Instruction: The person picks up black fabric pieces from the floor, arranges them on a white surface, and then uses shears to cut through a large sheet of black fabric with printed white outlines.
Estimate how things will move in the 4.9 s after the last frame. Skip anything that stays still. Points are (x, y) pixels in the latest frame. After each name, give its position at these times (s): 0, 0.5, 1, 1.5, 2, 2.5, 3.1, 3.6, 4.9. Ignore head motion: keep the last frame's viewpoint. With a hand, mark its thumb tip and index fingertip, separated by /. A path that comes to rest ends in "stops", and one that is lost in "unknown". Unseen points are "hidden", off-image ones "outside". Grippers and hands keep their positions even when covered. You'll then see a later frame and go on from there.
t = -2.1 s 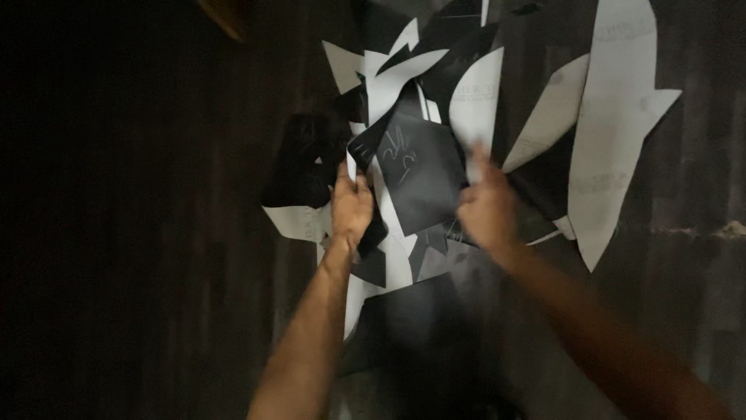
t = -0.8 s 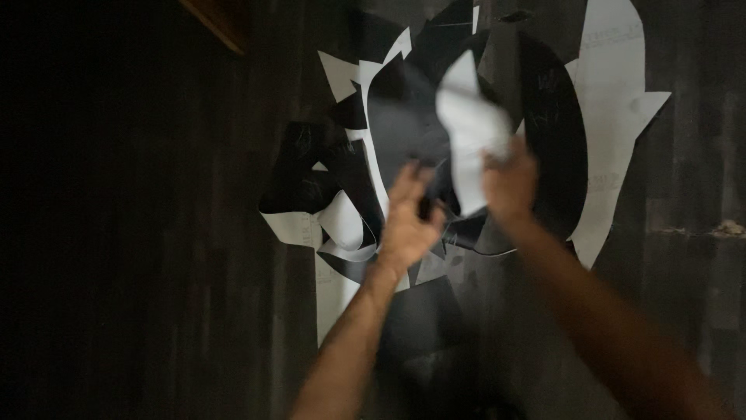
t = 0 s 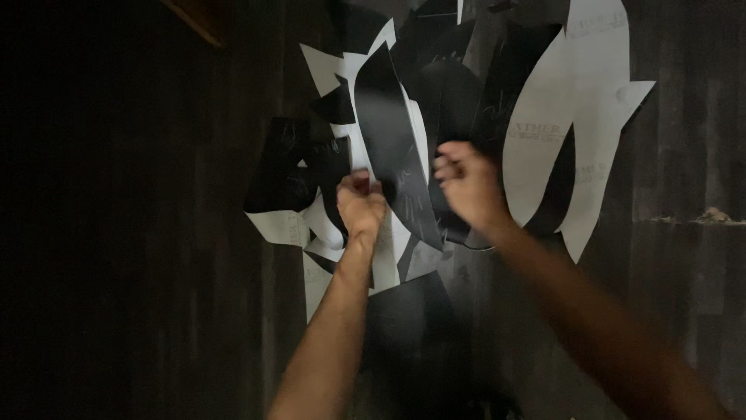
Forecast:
crescent-shaped black fabric piece: (390, 140) (445, 117) (557, 101) (540, 125) (534, 117) (544, 106) (693, 77) hidden hidden
long black fabric piece with chalk scribble: hidden hidden hidden hidden hidden (400, 118) (388, 149) (238, 94) hidden
leaf-shaped white-backed fabric piece: hidden (379, 145) (480, 145) (511, 231) (511, 231) (511, 231) (511, 231) (511, 231) hidden
pointed white-backed fabric piece: hidden hidden (394, 143) (403, 121) (375, 56) (375, 56) (375, 56) (375, 56) hidden
left hand: (376, 186)/(365, 178) (359, 188)/(355, 176) (476, 185)/(490, 147) (422, 148)/(393, 137) (452, 171)/(451, 156) (403, 173)/(393, 164) (376, 153)/(344, 170) (263, 351)/outside unknown
right hand: (443, 169)/(438, 147) (492, 132)/(490, 129) (579, 123)/(622, 77) (551, 141)/(582, 93) (549, 132)/(589, 88) (553, 126)/(598, 78) (664, 107)/(745, 21) outside unknown

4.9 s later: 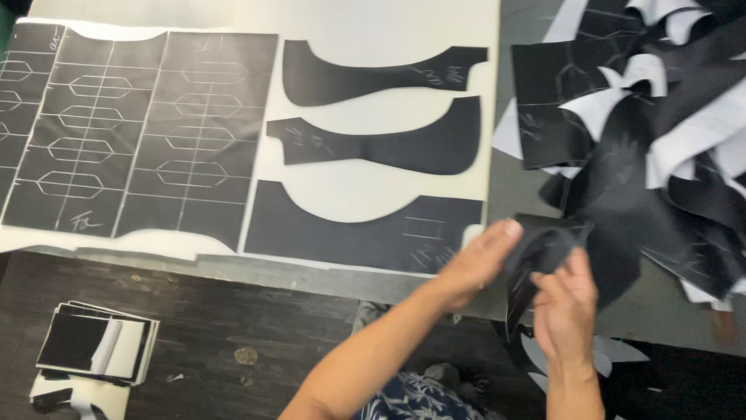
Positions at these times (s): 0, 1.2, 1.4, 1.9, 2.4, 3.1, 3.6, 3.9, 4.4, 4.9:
crescent-shaped black fabric piece: (539, 257) (360, 183) stops
left hand: (515, 232)/(519, 226) (281, 147)/(267, 144) (287, 149)/(278, 148) (275, 132)/(266, 138) (281, 167)/(273, 166) (277, 168)/(270, 176) (279, 169)/(272, 176) (274, 142)/(267, 150) (288, 139)/(282, 146) (289, 141)/(283, 149)
right hand: (533, 272)/(549, 229) (476, 143)/(486, 146) (471, 143)/(481, 144) (477, 137)/(484, 143) (444, 182)/(449, 184) (445, 181)/(450, 184) (444, 182)/(450, 185) (472, 161)/(477, 164) (482, 139)/(486, 141) (482, 143)/(485, 145)

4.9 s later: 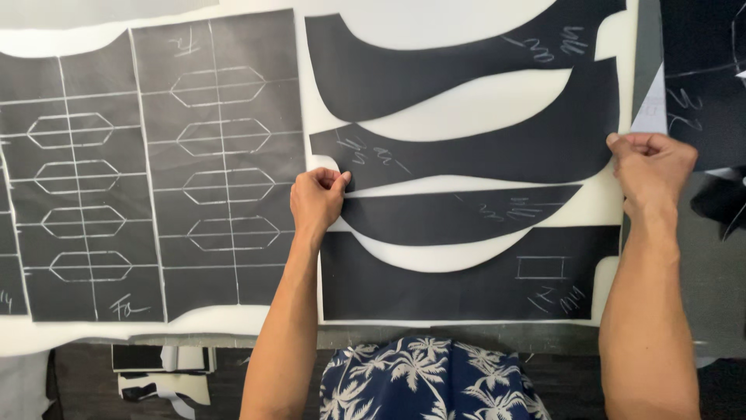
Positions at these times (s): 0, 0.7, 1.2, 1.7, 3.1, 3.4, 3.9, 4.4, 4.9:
curved black fabric piece with notched end: (449, 64) (450, 46) (449, 30) (449, 36) (424, 51) stops
left hand: (347, 174)/(340, 183) (327, 77)/(313, 78) (322, 62)/(312, 67) (324, 56)/(309, 55) (615, 192)/(624, 142) outside outside outside outside
right hand: (612, 140)/(616, 143) (582, 27)/(598, 28) (589, 3)/(599, 8) outside outside outside outside outside outside

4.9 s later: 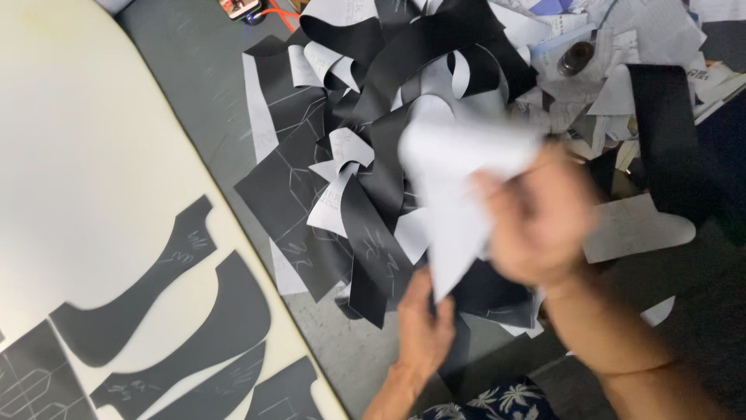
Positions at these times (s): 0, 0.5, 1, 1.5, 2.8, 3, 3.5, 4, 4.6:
long black fabric piece with chalk scribble: (375, 257) (375, 257) (395, 272) (469, 213) hidden hidden hidden hidden hidden
black fabric panel with hexagon outlines: (495, 297) (495, 297) (495, 297) (495, 297) (495, 297) (495, 297) (450, 262) (446, 248) (333, 233)
white-backed black fabric strip: (460, 187) (569, 159) (569, 159) hidden hidden hidden hidden hidden hidden
wide black fabric piece with chalk marks: hidden (418, 276) (418, 276) (418, 276) (440, 267) (531, 221) (608, 190) (608, 190) hidden
left hand: (445, 297)/(441, 267) (389, 302)/(381, 286) (372, 311)/(352, 297) (482, 300)/(476, 277) (484, 343)/(480, 319) (391, 279)/(377, 263) (418, 253)/(404, 264) (364, 269)/(389, 258) (281, 259)/(227, 230)
right hand: (495, 185)/(497, 164) (592, 131)/(594, 128) (413, 249)/(421, 233) (506, 204)/(508, 186) (461, 276)/(450, 254) (574, 220)/(575, 193) (500, 284)/(517, 222) (521, 301)/(492, 284) (406, 368)/(389, 311)

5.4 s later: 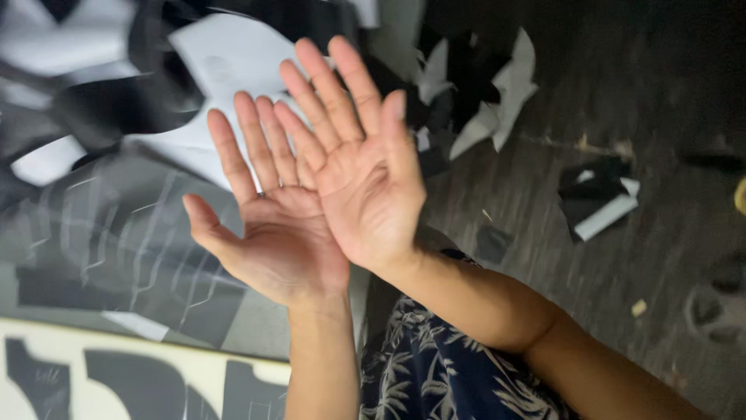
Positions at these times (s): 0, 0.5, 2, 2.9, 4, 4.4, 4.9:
left hand: (178, 199)/(213, 106) (478, 61)/(492, 10) (459, 108)/(463, 104) (447, 112)/(450, 107) (434, 117)/(437, 113) (423, 120)/(425, 115) (422, 118)/(426, 114)
right hand: (413, 95)/(340, 48) (642, 56)/outside (474, 122)/(469, 109) (508, 117)/(526, 112) (483, 102)/(492, 88) (497, 88)/(498, 85) (441, 122)/(433, 111)

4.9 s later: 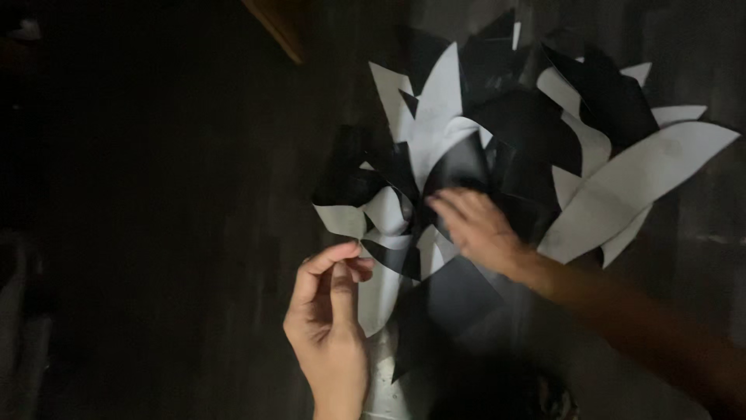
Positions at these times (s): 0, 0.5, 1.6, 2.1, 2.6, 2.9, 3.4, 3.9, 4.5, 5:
pointed white-backed fabric piece: (438, 111) (438, 111) (438, 111) (438, 111) (438, 111) (438, 111) (438, 111) (438, 111) (423, 127) (435, 146)
curved black fabric offcut: (457, 175) (463, 120) (534, 134) (540, 137) (566, 143) (566, 153) (566, 153) (575, 149) (554, 161) (554, 161)
left hand: (345, 267)/(358, 250) (304, 290)/(317, 271) (280, 311)/(289, 292) (309, 293)/(323, 277) (306, 298)/(317, 280) (300, 298)/(312, 281) (317, 294)/(332, 276) (317, 294)/(328, 277) (305, 312)/(317, 292) (304, 316)/(315, 295)
right hand: (457, 228)/(434, 205) (482, 136)/(492, 138) (414, 166)/(424, 129) (540, 120)/(543, 94) (516, 136)/(531, 101) (460, 183)/(469, 152) (503, 175)/(508, 147) (508, 160)/(547, 124) (435, 193)/(426, 153) (445, 187)/(469, 159)

